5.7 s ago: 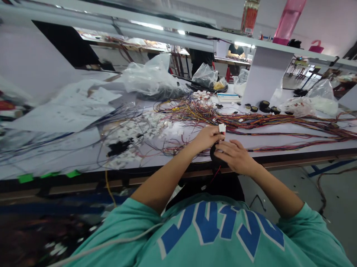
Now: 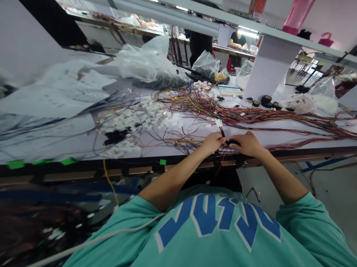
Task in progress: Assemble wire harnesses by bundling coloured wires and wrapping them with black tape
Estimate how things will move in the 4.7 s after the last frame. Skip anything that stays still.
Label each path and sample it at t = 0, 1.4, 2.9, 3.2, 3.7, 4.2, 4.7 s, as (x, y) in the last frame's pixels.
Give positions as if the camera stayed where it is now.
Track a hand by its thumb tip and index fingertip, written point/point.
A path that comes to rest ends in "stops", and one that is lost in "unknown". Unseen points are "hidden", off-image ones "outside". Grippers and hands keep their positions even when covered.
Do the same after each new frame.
black tape roll: (234, 144) (232, 137) (252, 132) stops
coloured wire harness with white connectors: (225, 141) (226, 141) (228, 142) (228, 142) (237, 142) (243, 141) (241, 140)
left hand: (225, 139)/(225, 144) (228, 144)/(228, 145) (228, 141)/(224, 145) (227, 142)/(226, 145) (234, 139)/(238, 140) (240, 145)/(239, 147) (238, 142)/(237, 146)
right hand: (232, 145)/(229, 142) (231, 143)/(228, 142) (229, 144)/(225, 144) (229, 144)/(225, 144) (234, 144)/(233, 145) (239, 143)/(240, 143) (239, 141)/(239, 139)

